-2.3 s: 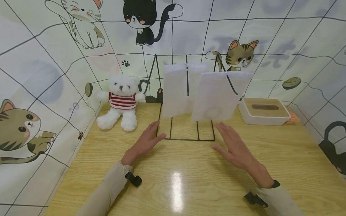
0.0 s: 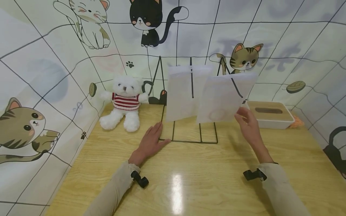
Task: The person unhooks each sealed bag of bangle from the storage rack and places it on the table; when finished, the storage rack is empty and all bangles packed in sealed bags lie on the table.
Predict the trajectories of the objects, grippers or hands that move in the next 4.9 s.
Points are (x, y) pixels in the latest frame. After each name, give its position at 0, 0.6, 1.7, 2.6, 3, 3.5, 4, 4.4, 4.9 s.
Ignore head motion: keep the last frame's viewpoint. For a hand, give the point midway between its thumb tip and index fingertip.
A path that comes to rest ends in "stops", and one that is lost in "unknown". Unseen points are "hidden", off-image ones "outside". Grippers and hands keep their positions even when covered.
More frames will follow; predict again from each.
sealed bag with pink bangle: (225, 98) (225, 101) (230, 104) (238, 117) (242, 121) (254, 129) (277, 133) (285, 139) (281, 141)
right hand: (240, 111) (241, 108) (248, 108) (258, 120) (264, 125) (276, 132) (303, 137) (308, 140) (306, 143)

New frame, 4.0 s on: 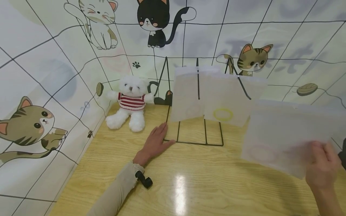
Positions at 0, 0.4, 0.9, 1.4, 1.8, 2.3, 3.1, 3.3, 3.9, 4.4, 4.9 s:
sealed bag with pink bangle: (287, 137) (295, 144) (291, 145) (279, 151) (273, 155) (263, 157) (258, 160) (256, 159) (254, 158) stops
right hand: (315, 142) (320, 145) (317, 148) (302, 148) (293, 149) (282, 150) (279, 153) (277, 152) (274, 152) stops

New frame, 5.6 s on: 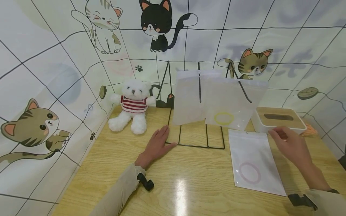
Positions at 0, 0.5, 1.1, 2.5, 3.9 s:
sealed bag with yellow bangle: (235, 104) (235, 104) (235, 104) (239, 110) (248, 125)
right hand: (274, 132) (270, 106) (263, 91) (268, 93) (279, 106)

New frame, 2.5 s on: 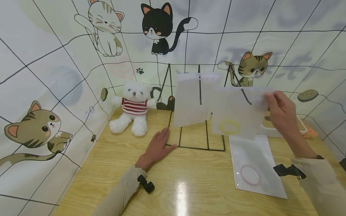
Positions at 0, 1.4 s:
sealed bag with yellow bangle: (240, 112) (249, 127)
right hand: (268, 96) (279, 109)

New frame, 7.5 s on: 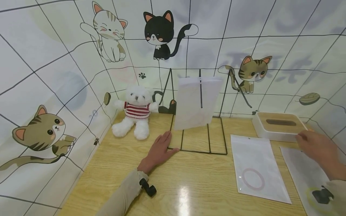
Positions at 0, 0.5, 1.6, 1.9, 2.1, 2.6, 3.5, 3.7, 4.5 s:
sealed bag with pale pink bangle: (196, 103) (196, 103) (196, 103) (196, 103) (196, 104) (197, 104) (199, 113) (199, 116) (202, 128)

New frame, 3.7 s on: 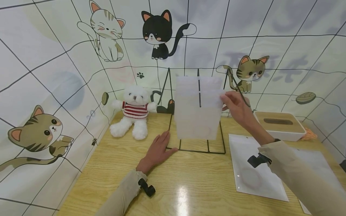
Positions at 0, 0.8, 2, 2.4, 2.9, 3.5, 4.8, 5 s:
sealed bag with pale pink bangle: (198, 116) (200, 127) (207, 160) (209, 159) (208, 169) (205, 183) (203, 195) (203, 195)
right hand: (223, 98) (227, 110) (234, 141) (236, 140) (233, 146) (228, 158) (226, 175) (225, 176)

